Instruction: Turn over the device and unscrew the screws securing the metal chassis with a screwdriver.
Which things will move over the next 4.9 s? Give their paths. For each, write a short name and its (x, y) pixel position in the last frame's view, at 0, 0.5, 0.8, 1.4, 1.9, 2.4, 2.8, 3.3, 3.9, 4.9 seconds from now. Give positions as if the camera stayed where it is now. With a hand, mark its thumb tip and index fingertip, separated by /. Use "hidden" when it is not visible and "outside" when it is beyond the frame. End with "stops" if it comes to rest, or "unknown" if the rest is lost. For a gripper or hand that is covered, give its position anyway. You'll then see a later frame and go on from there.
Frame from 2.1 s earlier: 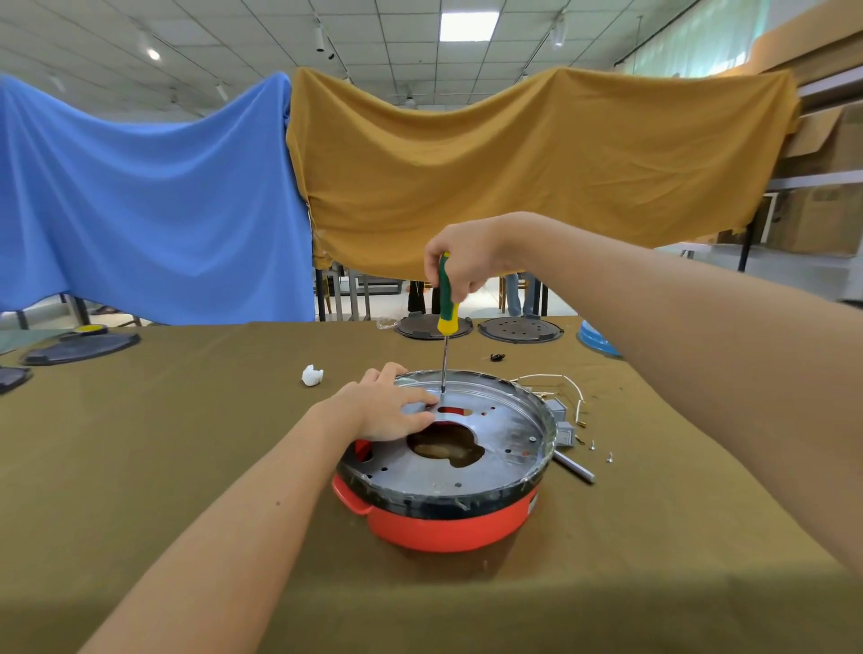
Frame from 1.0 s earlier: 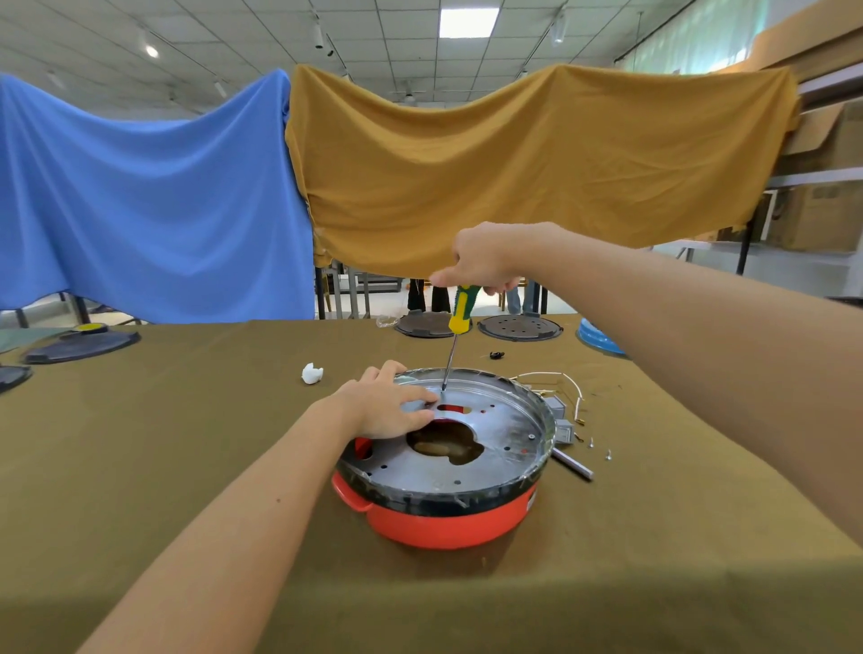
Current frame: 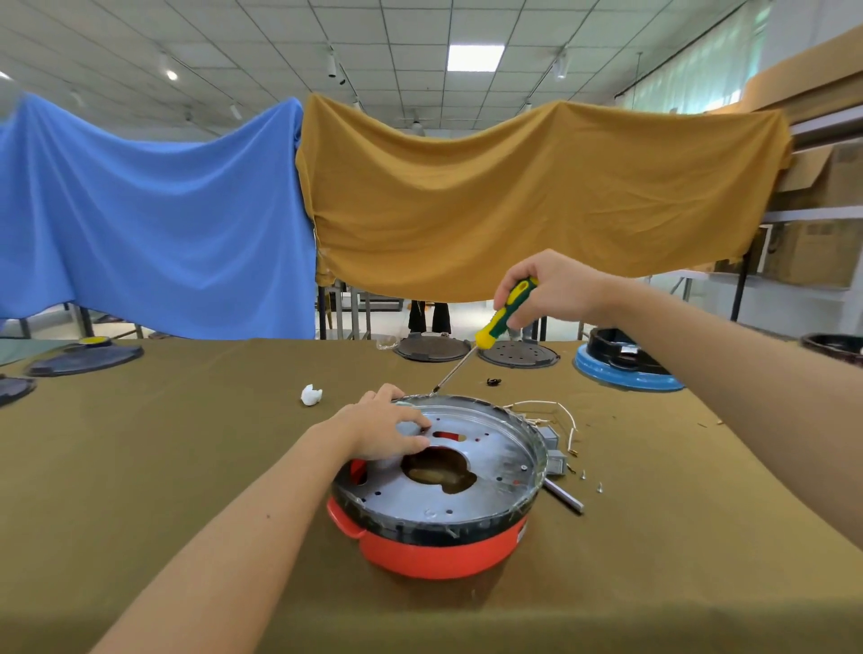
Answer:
green and yellow screwdriver: (488, 336) (505, 400) (513, 407) (542, 396) (566, 391) (591, 408) (602, 408) (594, 417) (608, 435) (542, 425)
small metal screw: (433, 394) (407, 391) (419, 390) hidden hidden hidden hidden hidden (598, 490) hidden
left hand: (430, 442)/(431, 429) (419, 396)/(419, 397) (416, 390)/(426, 394) (402, 372)/(405, 398) (474, 399)/(476, 410) (544, 389)/(540, 405) (533, 422)/(545, 409) (459, 470)/(442, 433) (471, 490)/(444, 435) (471, 485)/(438, 431)
right hand: (513, 325)/(501, 313) (536, 398)/(535, 394) (545, 400)/(546, 399) (575, 391)/(573, 402) (561, 405)/(549, 394) (545, 409)/(566, 408) (554, 411)/(581, 411) (553, 440)/(570, 434) (607, 476)/(607, 459) (522, 466)/(537, 455)

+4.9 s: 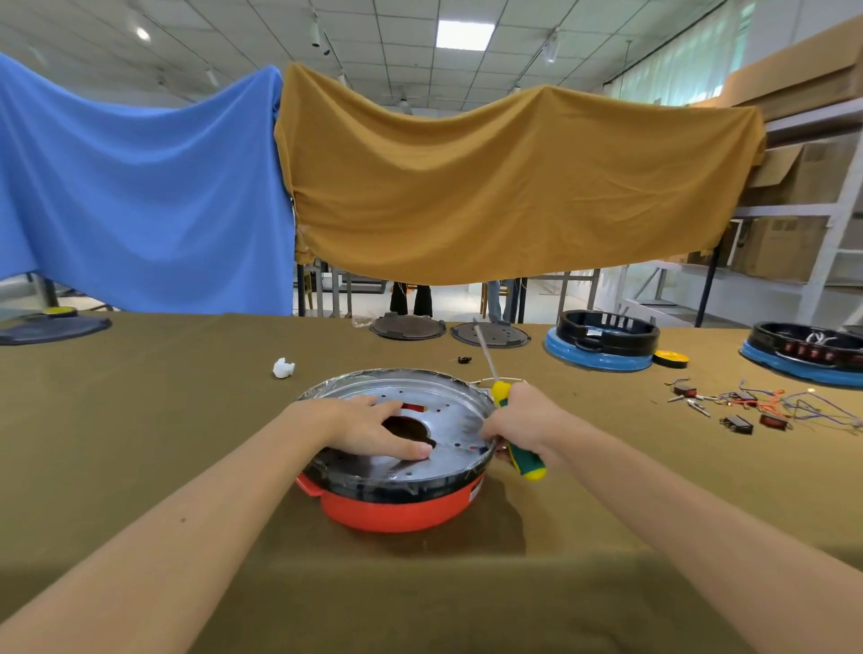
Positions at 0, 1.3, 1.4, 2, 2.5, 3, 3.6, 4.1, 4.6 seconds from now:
green and yellow screwdriver: (502, 395) (479, 370) (478, 379) (492, 359) (444, 367) (441, 365) (429, 347) (404, 322) (386, 319)
round metal chassis plate: (398, 432) (378, 425) (376, 427) (392, 434) stops
red plastic housing ring: (396, 502) (373, 495) (372, 497) (389, 507) stops
left hand: (430, 448)/(404, 400) (282, 424)/(280, 426) (275, 428)/(287, 431) (290, 426)/(291, 432) (374, 414)/(385, 396) stops
right hand: (481, 433)/(495, 422) (468, 402)/(476, 383) (468, 414)/(475, 395) (481, 380)/(491, 381) (442, 374)/(443, 365) (439, 370)/(442, 365) (432, 336)/(427, 339) (385, 266)/(417, 266) (391, 284)/(376, 283)

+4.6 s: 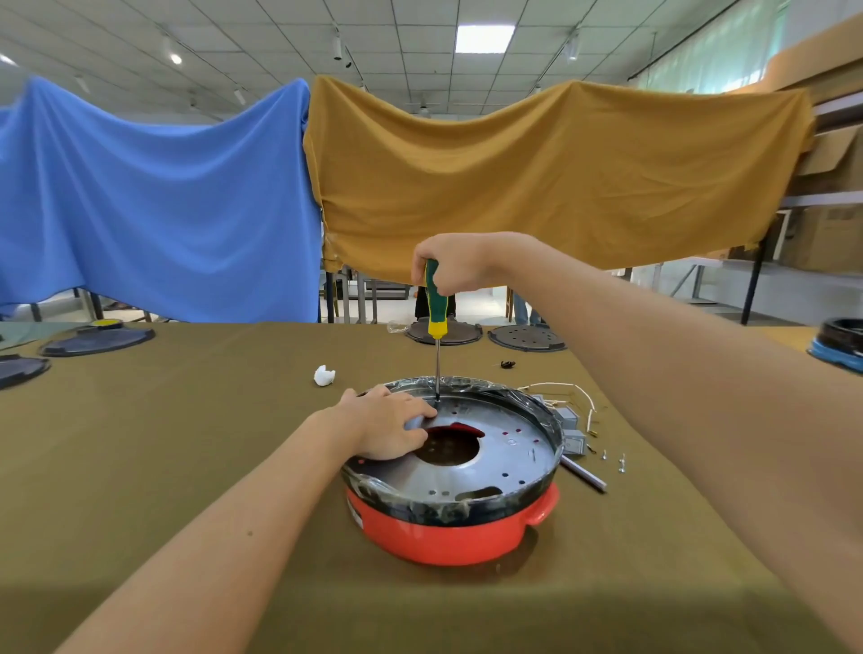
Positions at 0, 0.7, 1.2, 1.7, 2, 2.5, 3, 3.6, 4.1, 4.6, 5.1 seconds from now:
green and yellow screwdriver: (437, 324) (458, 326) (448, 325) (451, 329) (440, 328) (438, 328) (443, 327) (441, 328) (442, 328) (450, 330) (454, 328)
right hand: (442, 286)/(425, 286) (444, 289)/(457, 282) (435, 299)/(445, 282) (443, 309)/(453, 288) (443, 300)/(435, 289) (439, 291)/(429, 290) (457, 297)/(433, 291) (432, 301)/(431, 288) (414, 302)/(430, 290) (433, 303)/(444, 287) (432, 302)/(453, 285)

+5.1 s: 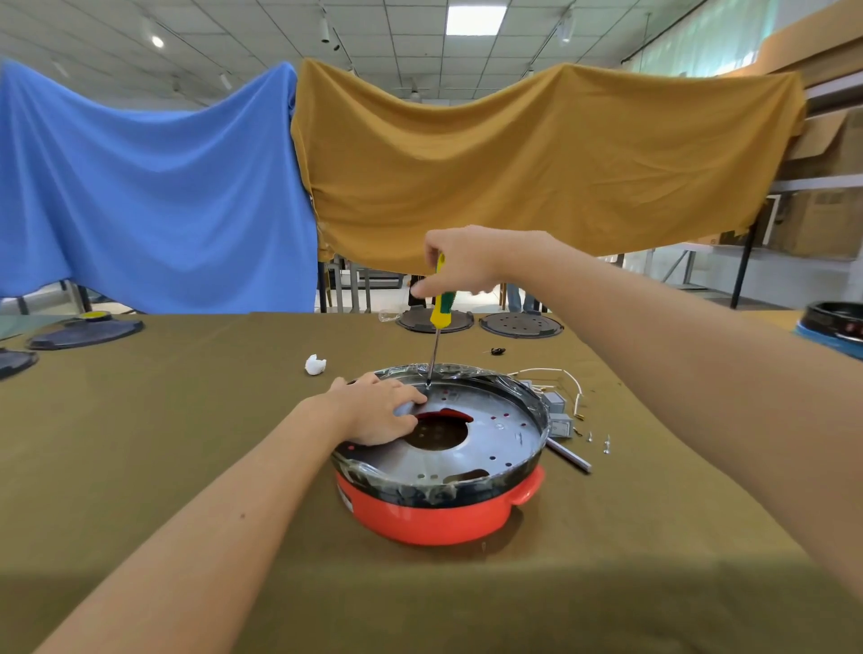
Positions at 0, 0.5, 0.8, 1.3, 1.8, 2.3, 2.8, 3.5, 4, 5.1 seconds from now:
green and yellow screwdriver: (441, 316) (446, 315) (440, 318) (438, 317) (440, 319) (441, 316) (435, 318) (440, 318) (443, 319) (502, 368)
small metal screw: (427, 387) (428, 387) (428, 388) (428, 389) (428, 388) (427, 388) (427, 387) (427, 387) (427, 388) (408, 364)
left hand: (415, 414)/(426, 395) (414, 414)/(426, 395) (415, 413)/(426, 394) (415, 413)/(426, 394) (416, 414)/(426, 395) (416, 414)/(427, 394) (415, 414)/(426, 394) (415, 414)/(425, 395) (416, 413)/(426, 395) (405, 369)/(407, 365)
right hand: (419, 289)/(440, 273) (420, 285)/(456, 265) (458, 291)/(430, 277) (451, 287)/(426, 272) (442, 291)/(431, 285) (445, 294)/(437, 279) (414, 295)/(416, 280) (415, 273)/(442, 268) (449, 296)/(436, 288) (531, 357)/(530, 359)

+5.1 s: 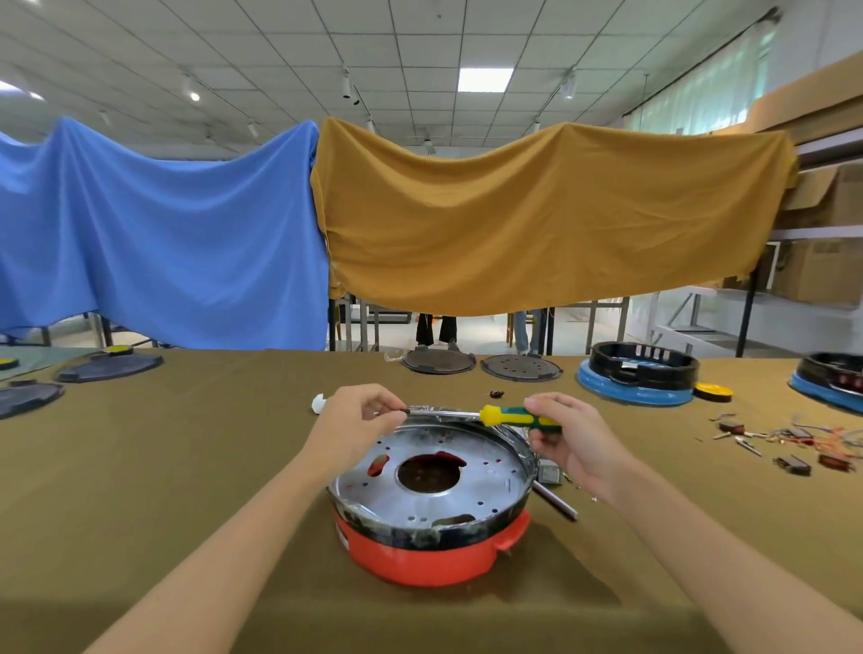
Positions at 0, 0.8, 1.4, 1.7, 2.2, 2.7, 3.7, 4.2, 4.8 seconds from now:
green and yellow screwdriver: (494, 415) (486, 411) (511, 400) (512, 385) (508, 371) (564, 390) (594, 402) (550, 435) (502, 422)
round metal chassis plate: (430, 475) (430, 475) (430, 475) (430, 475) (430, 475) (430, 475) (430, 475) (430, 474) (377, 458)
red plastic housing ring: (429, 552) (429, 552) (429, 552) (429, 552) (429, 552) (429, 552) (429, 552) (428, 551) (375, 523)
small metal screw: (406, 410) (386, 404) hidden hidden hidden hidden hidden hidden hidden
left hand: (403, 414)/(405, 411) (375, 395)/(379, 409) (385, 396)/(397, 401) (414, 403)/(421, 401) (459, 410)/(477, 415) (451, 463)/(454, 463) (443, 479)/(447, 485) (351, 480)/(347, 460) (287, 484)/(294, 466)
right hand: (520, 406)/(520, 408) (519, 393)/(519, 404) (540, 401)/(534, 418) (495, 402)/(485, 401) (447, 422)/(479, 410) (530, 438)/(548, 435) (572, 446)/(585, 443) (510, 458)/(522, 468) (461, 436)/(477, 441)

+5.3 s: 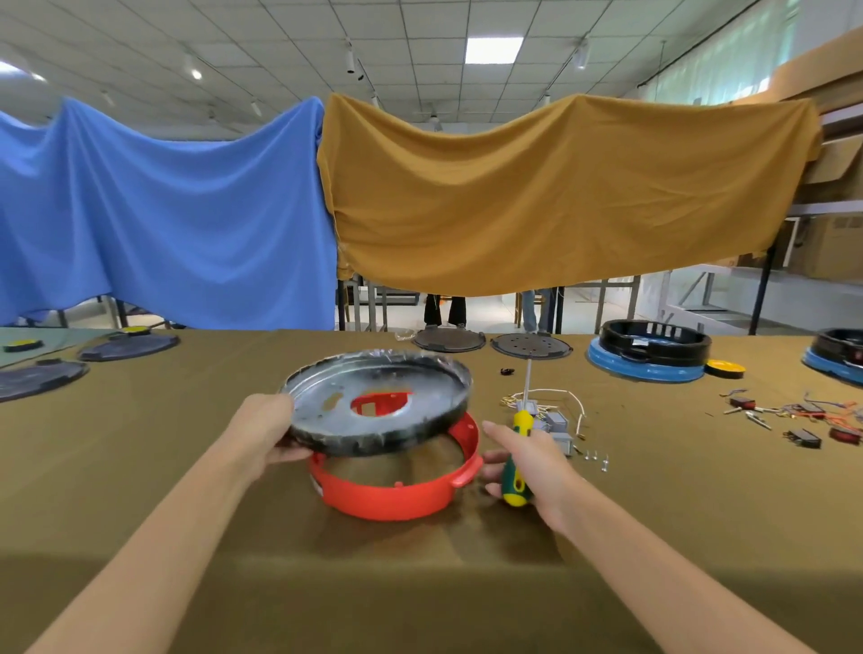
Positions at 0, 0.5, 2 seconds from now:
green and yellow screwdriver: (522, 429) (529, 393) (474, 452)
round metal chassis plate: (378, 402) (297, 374) (370, 415)
red plastic housing ring: (394, 467) (420, 415) (548, 407)
left hand: (290, 414)/(308, 413) (235, 434)/(242, 428) (350, 445)/(332, 443)
right hand: (479, 426)/(490, 443) (497, 421)/(511, 419) (470, 454)/(485, 474)

